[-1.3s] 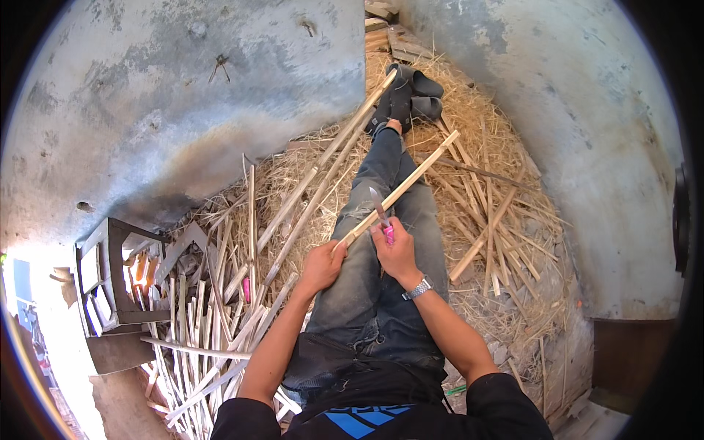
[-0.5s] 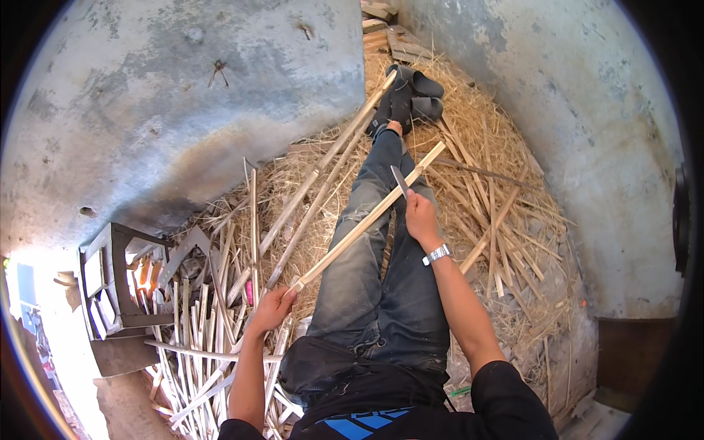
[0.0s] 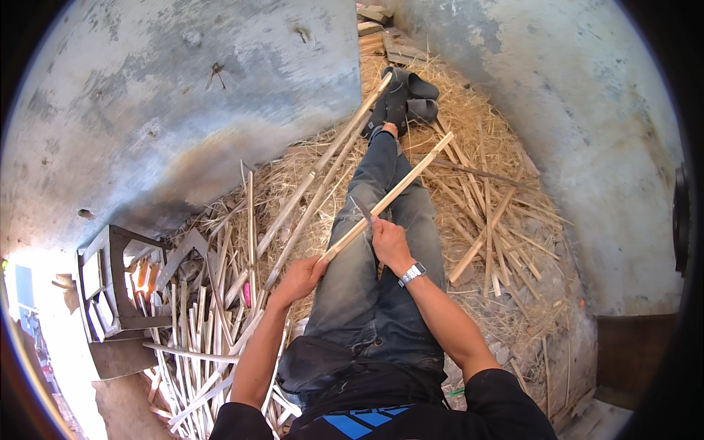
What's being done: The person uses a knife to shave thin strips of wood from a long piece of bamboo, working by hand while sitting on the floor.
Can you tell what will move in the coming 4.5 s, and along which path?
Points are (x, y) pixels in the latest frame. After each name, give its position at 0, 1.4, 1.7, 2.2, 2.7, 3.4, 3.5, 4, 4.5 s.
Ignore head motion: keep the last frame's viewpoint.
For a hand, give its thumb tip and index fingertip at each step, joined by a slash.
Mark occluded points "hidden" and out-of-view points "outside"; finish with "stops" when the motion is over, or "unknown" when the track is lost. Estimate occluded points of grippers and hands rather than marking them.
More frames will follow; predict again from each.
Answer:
long flat bamboo strip: (382, 205) (388, 197) (386, 202) (390, 197) (385, 198) (374, 209) (379, 207) (396, 201) (382, 209)
knife with pink handle: (371, 220) (383, 219) (352, 224) (354, 221) (396, 205) (373, 213) (366, 223) (361, 239) (383, 218)
left hand: (326, 260)/(319, 272) (341, 249)/(333, 258) (345, 251)/(334, 256) (342, 247)/(336, 256) (327, 251)/(330, 264) (316, 269)/(317, 281) (325, 259)/(324, 270) (340, 242)/(339, 255) (322, 266)/(321, 274)
right hand: (374, 217)/(376, 232) (378, 222)/(381, 240) (348, 236)/(362, 241) (351, 235)/(364, 240) (385, 216)/(391, 221) (377, 211)/(381, 226) (370, 221)/(374, 236) (362, 239)/(370, 256) (388, 217)/(392, 236)

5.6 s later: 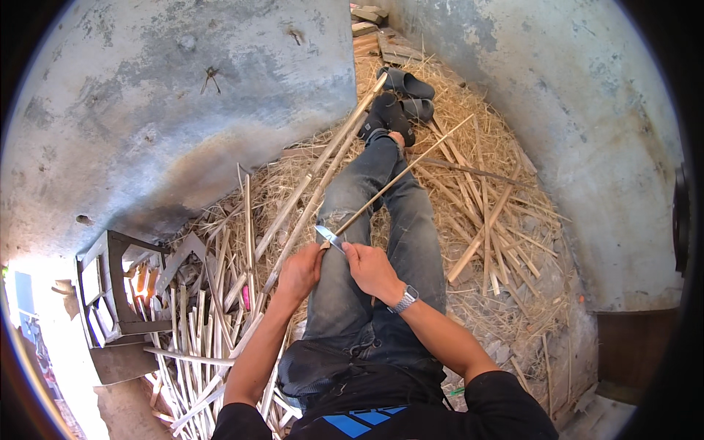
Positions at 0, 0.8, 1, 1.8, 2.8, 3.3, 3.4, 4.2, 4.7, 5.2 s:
long flat bamboo strip: (383, 190) (352, 222) (356, 217) (386, 200) (369, 211) (367, 186) (371, 185) (370, 202) (357, 231) (357, 231)
knife with pink handle: (340, 243) (385, 188) (358, 213) (349, 226) (412, 209) (367, 189) (369, 186) (382, 190) (408, 193) (397, 194)
left hand: (321, 254)/(316, 255) (278, 298)/(280, 286) (289, 289)/(290, 277) (322, 262)/(326, 245) (301, 282)/(299, 279) (318, 282)/(320, 272) (321, 279)/(324, 268) (312, 280)/(308, 272) (292, 298)/(297, 306) (294, 290)/(287, 308)
right hand: (347, 243)/(355, 258) (390, 188)/(389, 198) (362, 213)/(365, 225) (340, 239)/(357, 249) (399, 216)/(402, 218) (351, 201)/(358, 203) (350, 198)/(362, 198) (371, 197)/(366, 204) (410, 197)/(411, 178) (394, 207)/(392, 187)

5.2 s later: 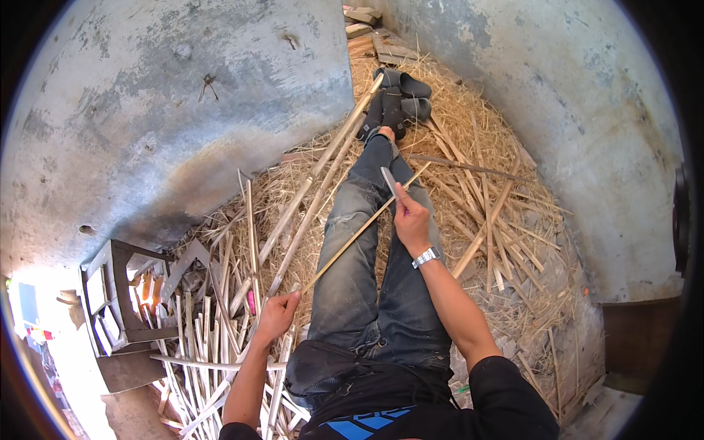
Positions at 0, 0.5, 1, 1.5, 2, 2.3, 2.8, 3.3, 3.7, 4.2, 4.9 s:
long flat bamboo strip: (359, 232) (367, 226) (369, 222) (368, 220) (366, 219) (366, 218) (364, 211) (363, 211) (362, 207) (363, 205) (372, 206)
knife with pink handle: (396, 194) (374, 218) (382, 212) (386, 207) (334, 266) (336, 283) (347, 234) (349, 240) (333, 282) (345, 256) (323, 274)
left hand: (298, 293)/(292, 311) (313, 281)/(308, 297) (313, 281)/(307, 297) (314, 274)/(310, 297) (311, 266)/(321, 276) (292, 260)/(315, 264) (310, 269)/(322, 268) (314, 267)/(327, 275) (289, 255)/(327, 273) (289, 266)/(318, 264) (300, 267)/(317, 264)
right hand: (394, 207)/(391, 187) (389, 222)/(383, 207) (393, 218)/(389, 202) (379, 223)/(374, 211) (358, 267)/(348, 254) (351, 280)/(342, 264) (364, 247)/(352, 232) (357, 250)/(349, 233) (342, 288)/(334, 273) (341, 269)/(347, 259) (324, 287)/(329, 284)

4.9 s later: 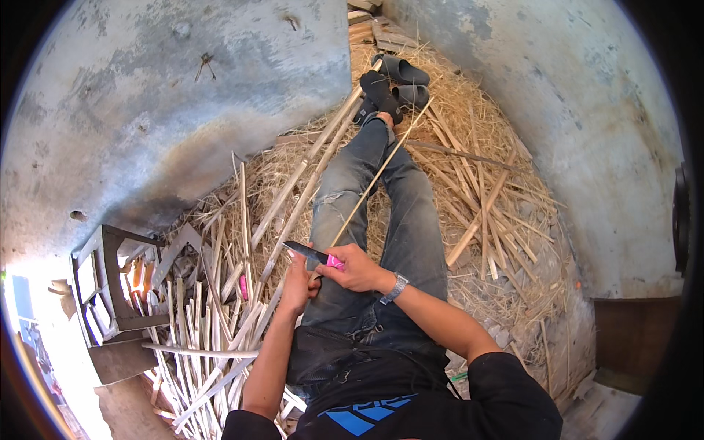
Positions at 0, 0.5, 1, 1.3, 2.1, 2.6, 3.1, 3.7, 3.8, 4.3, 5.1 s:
long flat bamboo strip: (368, 188) (335, 183) (360, 216) (356, 215) (365, 203) (356, 207) (344, 223) (336, 224) (338, 224) (340, 225) (345, 220)
knife with pink handle: (318, 256) (380, 215) (395, 178) (387, 182) (379, 219) (353, 238) (386, 185) (376, 186) (354, 211) (371, 167) (356, 232)
left hand: (294, 249)/(311, 246) (297, 266)/(311, 262) (293, 286)/(307, 289) (297, 283)/(308, 290) (304, 272)/(315, 281) (300, 280)/(313, 285) (290, 294)/(303, 299) (280, 304)/(298, 312) (280, 306)/(298, 312) (281, 307)/(292, 310) (289, 294)/(309, 302)
right hand: (319, 269)/(324, 267) (367, 225)/(374, 231) (403, 178)/(401, 191) (393, 179)/(394, 195) (381, 217)/(384, 236) (350, 244)/(370, 252) (381, 189)/(397, 203) (372, 195)/(392, 206) (360, 209)/(380, 221) (364, 180)/(375, 173) (353, 228)/(373, 239)

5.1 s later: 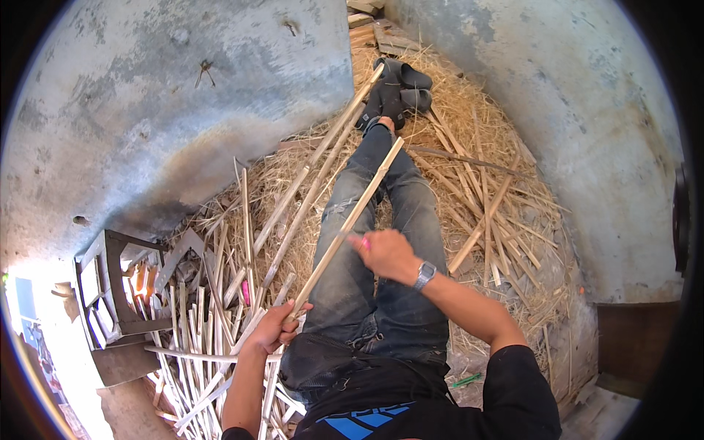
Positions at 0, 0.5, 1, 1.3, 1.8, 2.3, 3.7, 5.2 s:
long flat bamboo strip: (347, 228) (345, 232) (340, 233) (341, 229) (345, 211) (344, 213) (349, 204) (346, 216)
knife with pink handle: (357, 241) (353, 245) (377, 215) (376, 210) (366, 197) (347, 211) (390, 130) (374, 153)
left hand: (290, 301)/(310, 309) (288, 305)/(308, 314) (284, 308)/(305, 318) (285, 308)/(305, 317) (291, 288)/(311, 295) (292, 287)/(312, 293) (293, 287)/(312, 293) (287, 291)/(305, 298)
right hand: (354, 237)/(374, 248) (355, 244)/(376, 251) (371, 222)/(392, 228) (369, 223)/(392, 229) (363, 202)/(382, 214) (356, 206)/(376, 207) (378, 135)/(387, 140) (368, 169)/(368, 168)

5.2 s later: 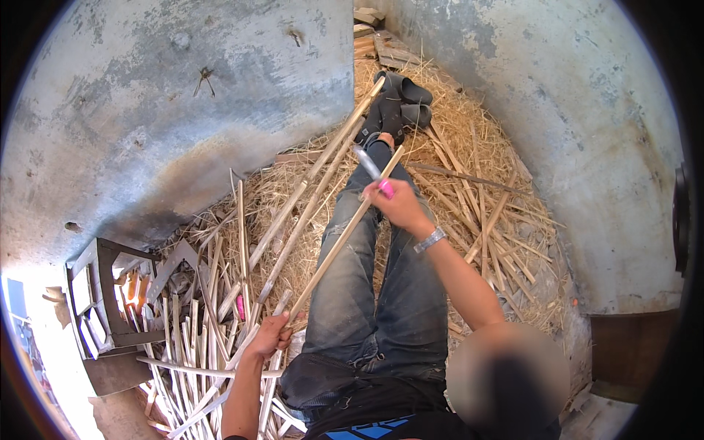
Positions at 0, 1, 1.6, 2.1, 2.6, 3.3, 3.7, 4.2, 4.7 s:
long flat bamboo strip: (344, 235) (333, 251) (332, 251) (335, 255) (332, 253) (339, 251) (341, 252) (346, 251) (353, 249)
knife with pink handle: (375, 174) (375, 213) (373, 213) (374, 210) (369, 208) (374, 210) (398, 204) (397, 207) hidden
left hand: (286, 311)/(303, 318) (267, 328)/(281, 333) (269, 329)/(283, 333) (268, 322)/(277, 329) (266, 321)/(276, 330) (270, 330)/(273, 340) (273, 330)/(278, 348) (285, 331)/(292, 354) (298, 331)/(298, 352)
right hand: (369, 190)/(369, 189) (376, 215)/(387, 228) (373, 214)/(382, 225) (377, 213)/(380, 226) (377, 211)/(384, 236) (364, 227)/(371, 235) (389, 218)/(392, 224) (384, 208)/(385, 226) (397, 209)/(393, 224)

